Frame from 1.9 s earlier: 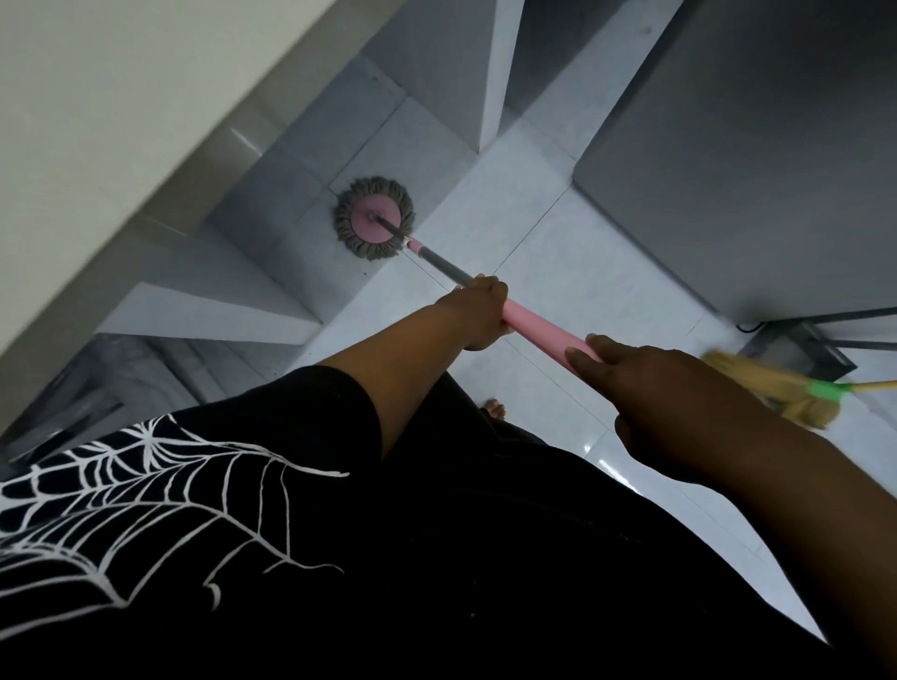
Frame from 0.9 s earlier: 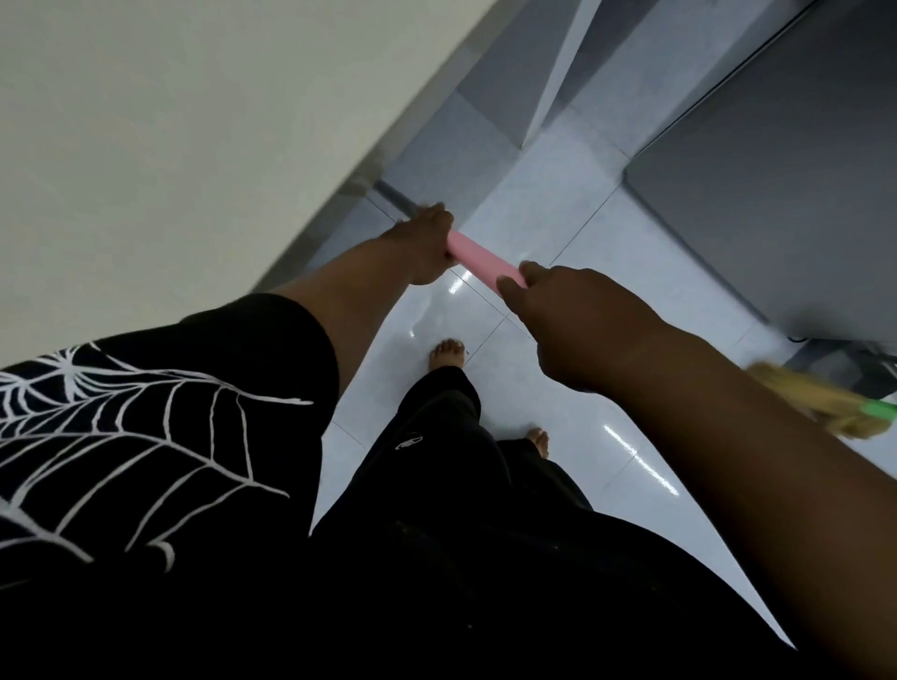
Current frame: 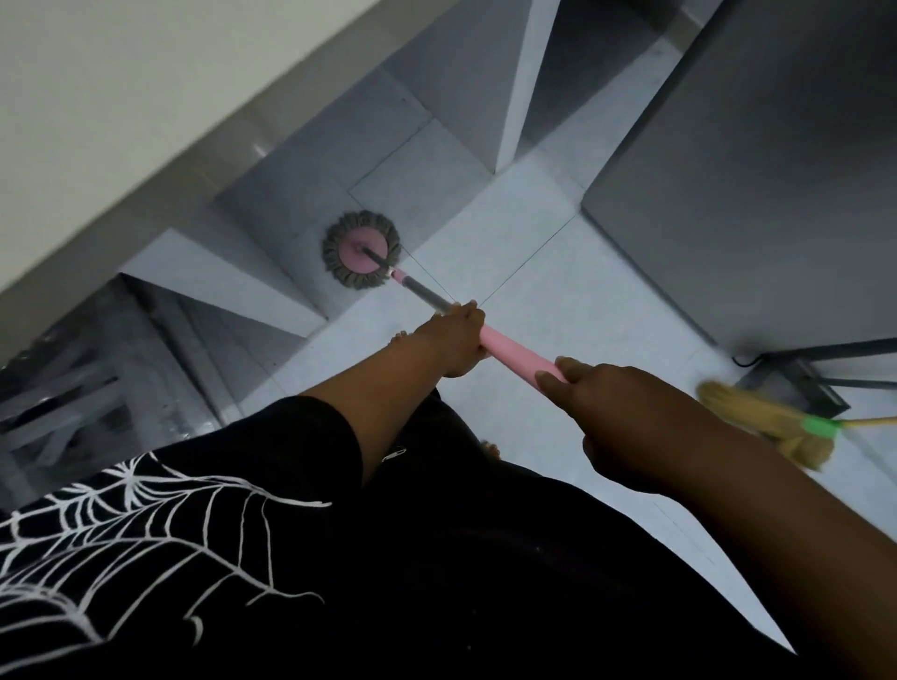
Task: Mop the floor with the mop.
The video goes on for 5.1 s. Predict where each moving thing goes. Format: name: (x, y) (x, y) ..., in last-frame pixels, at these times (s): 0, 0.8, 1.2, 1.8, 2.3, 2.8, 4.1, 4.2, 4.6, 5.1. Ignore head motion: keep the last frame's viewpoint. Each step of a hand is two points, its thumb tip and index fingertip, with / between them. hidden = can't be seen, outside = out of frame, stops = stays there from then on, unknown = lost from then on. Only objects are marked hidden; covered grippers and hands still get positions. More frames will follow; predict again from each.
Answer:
pink spin mop with round grey head: (435, 300) (333, 213) (288, 176) (354, 289) (444, 331) (426, 234) (449, 384) (460, 410) (460, 383) (465, 235)
left hand: (488, 348)/(475, 314) (397, 263)/(389, 236) (344, 235)/(337, 203) (414, 325)/(402, 307) (502, 359)/(492, 343) (480, 288)/(479, 265) (481, 449)/(501, 415) (490, 475)/(510, 441) (475, 448)/(491, 424) (468, 307)/(486, 290)
right hand: (589, 419)/(545, 375) (454, 280)/(419, 251) (378, 239)/(356, 212) (487, 370)/(455, 346) (630, 435)/(568, 394) (567, 341)/(528, 307) (502, 630)/(492, 548) outside/(498, 592) (475, 619)/(476, 542) (461, 375)/(476, 339)

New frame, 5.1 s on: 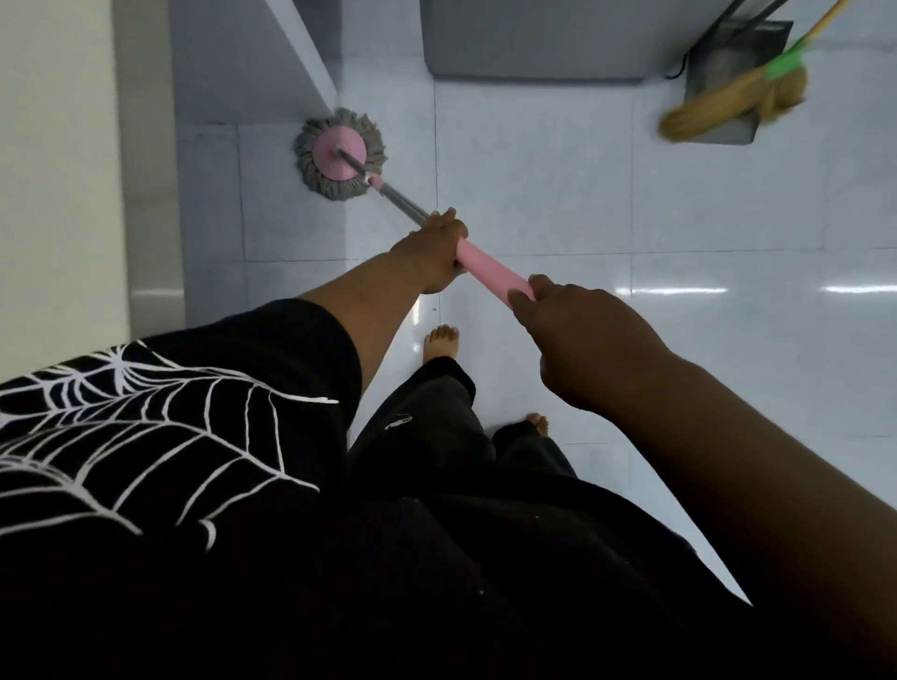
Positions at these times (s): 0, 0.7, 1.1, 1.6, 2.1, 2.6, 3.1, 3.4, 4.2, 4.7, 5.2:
pink spin mop with round grey head: (415, 213) (489, 338) (530, 401) (465, 247) (433, 152) (515, 312) (576, 394) (563, 351) (524, 183) (600, 354) (622, 394)
left hand: (465, 264)/(462, 235) (539, 379)/(530, 352) (566, 435)/(562, 407) (505, 306)/(506, 279) (467, 223)/(469, 195) (547, 359)/(547, 330) (598, 436)/(597, 408) (584, 400)/(583, 375) (532, 244)/(541, 216) (608, 391)/(614, 360) (621, 432)/(628, 403)
right hand: (549, 334)/(527, 293) (651, 538)/(628, 454) (673, 620)/(658, 536) (579, 426)/(568, 349) (531, 303)/(524, 242) (645, 515)/(630, 439) (729, 643)/(707, 560) (698, 578)/(686, 495) (616, 352)/(619, 285) (718, 583)/(714, 512) (736, 653)/(726, 573)

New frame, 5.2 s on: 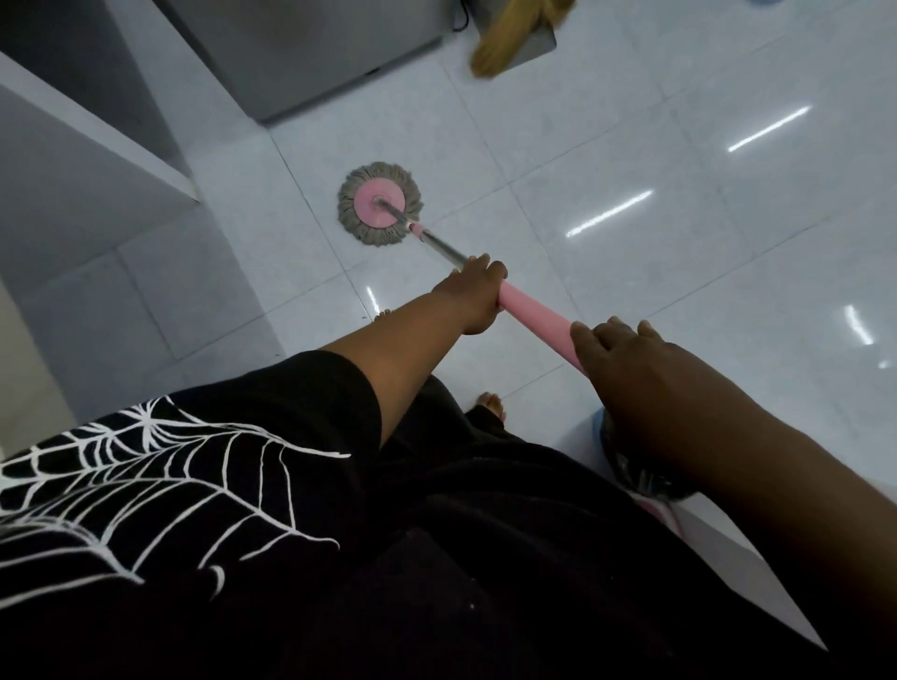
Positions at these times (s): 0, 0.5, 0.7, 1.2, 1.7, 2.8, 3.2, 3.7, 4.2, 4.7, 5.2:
pink spin mop with round grey head: (451, 254) (346, 134) (329, 105) (403, 179) (478, 262) (358, 88) (443, 184) (519, 257) (470, 125) (430, 6) (513, 98)
left hand: (499, 300)/(496, 275) (396, 200)/(403, 178) (374, 179)/(383, 150) (445, 239)/(447, 213) (512, 310)/(511, 287) (389, 171)/(406, 142) (473, 248)/(480, 224) (540, 311)/(544, 286) (495, 203)/(503, 180) (453, 102)/(462, 82) (531, 177)/(532, 155)
right hand: (616, 399)/(583, 340) (432, 242)/(423, 184) (410, 201)/(405, 155) (512, 299)/(501, 234) (624, 407)/(596, 340) (420, 196)/(422, 141) (537, 315)/(535, 254) (648, 409)/(634, 343) (567, 247)/(566, 184) (501, 91)/(504, 38) (629, 198)/(619, 144)

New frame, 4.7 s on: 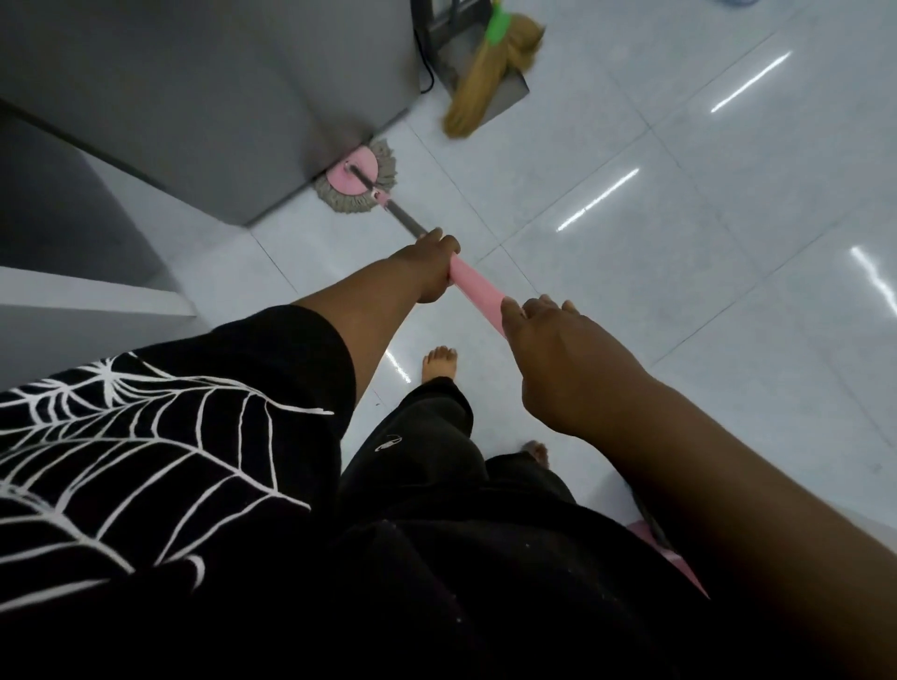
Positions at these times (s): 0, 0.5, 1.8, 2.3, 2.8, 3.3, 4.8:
pink spin mop with round grey head: (412, 226) (515, 321) (482, 215) (525, 244) (633, 378) (606, 319) (628, 404)
left hand: (446, 277)/(451, 248) (540, 352)/(536, 321) (508, 265)/(510, 239) (548, 290)/(547, 263) (649, 409)/(647, 379) (624, 359)/(623, 332) (638, 445)/(640, 417)
right hand: (509, 363)/(502, 299) (663, 479)/(643, 413) (617, 339)/(599, 278) (677, 379)/(658, 319) (840, 579)/(809, 489) (792, 488)/(763, 406) (777, 643)/(766, 561)

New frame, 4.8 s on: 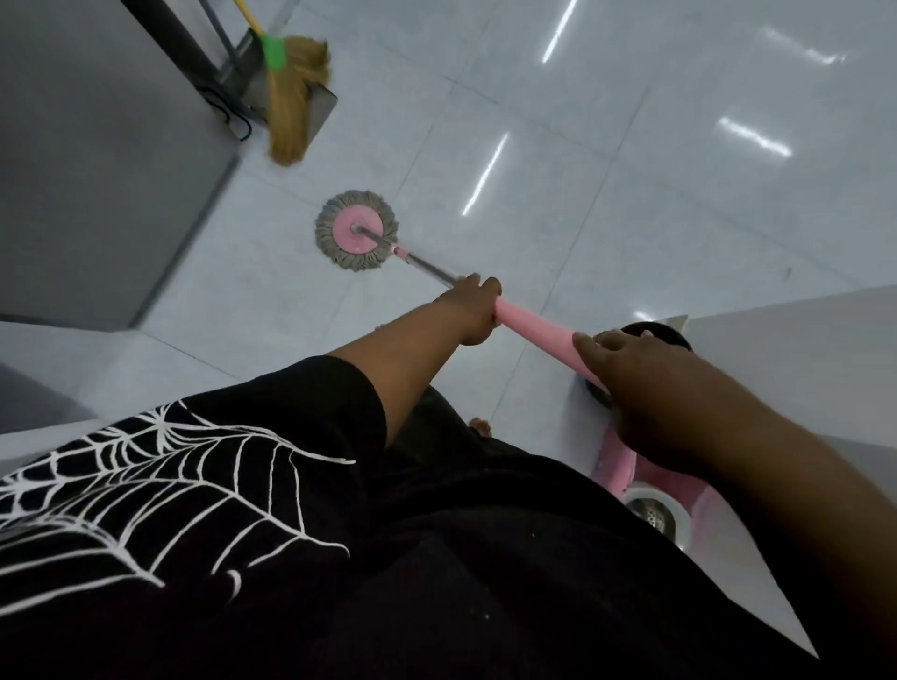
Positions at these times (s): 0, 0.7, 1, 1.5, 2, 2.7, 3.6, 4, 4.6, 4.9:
pink spin mop with round grey head: (439, 273) (425, 205) (375, 141) (373, 180) (422, 257) (361, 57) (388, 81) (431, 178) (438, 75) (435, 26)
left hand: (495, 317)/(491, 294) (480, 263)/(481, 243) (431, 209)/(435, 191) (420, 247)/(426, 228) (467, 317)/(470, 301) (410, 147)/(418, 134) (423, 165)/(432, 152) (472, 259)/(480, 245) (467, 167)/(477, 156) (455, 116)/(466, 106)
right hand: (601, 388)/(567, 328) (566, 297)/(540, 243) (492, 216)/(471, 162) (470, 291)/(459, 232) (520, 426)/(510, 340) (420, 139)/(422, 77) (434, 185)/(440, 129) (513, 317)/(503, 245) (494, 171)/(504, 105) (475, 119)/(490, 65)

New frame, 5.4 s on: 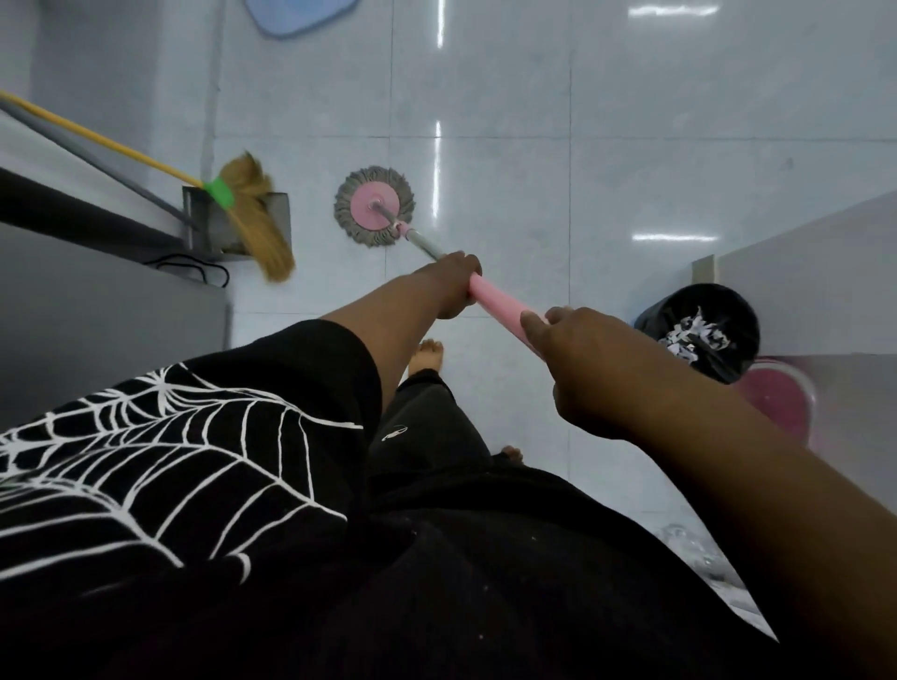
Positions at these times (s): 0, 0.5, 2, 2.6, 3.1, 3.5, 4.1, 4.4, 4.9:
pink spin mop with round grey head: (430, 250) (439, 376) (393, 165) (258, 354) (265, 414) (291, 293) (376, 380) (407, 501) (434, 481)
left hand: (470, 294)/(472, 277) (508, 384)/(498, 363) (447, 149)/(433, 153) (303, 288)/(291, 299) (296, 352)/(288, 366) (300, 247)/(292, 266) (340, 328)/(335, 346) (366, 435)/(359, 448) (404, 417)/(399, 430)
right hand: (553, 371)/(525, 314) (668, 473)/(582, 420) outside/(467, 6) (254, 125)/(229, 208) (251, 222)/(238, 283) (220, 62)/(232, 134) (245, 177)/(279, 253) (273, 353)/(310, 422) (351, 323)/(366, 385)

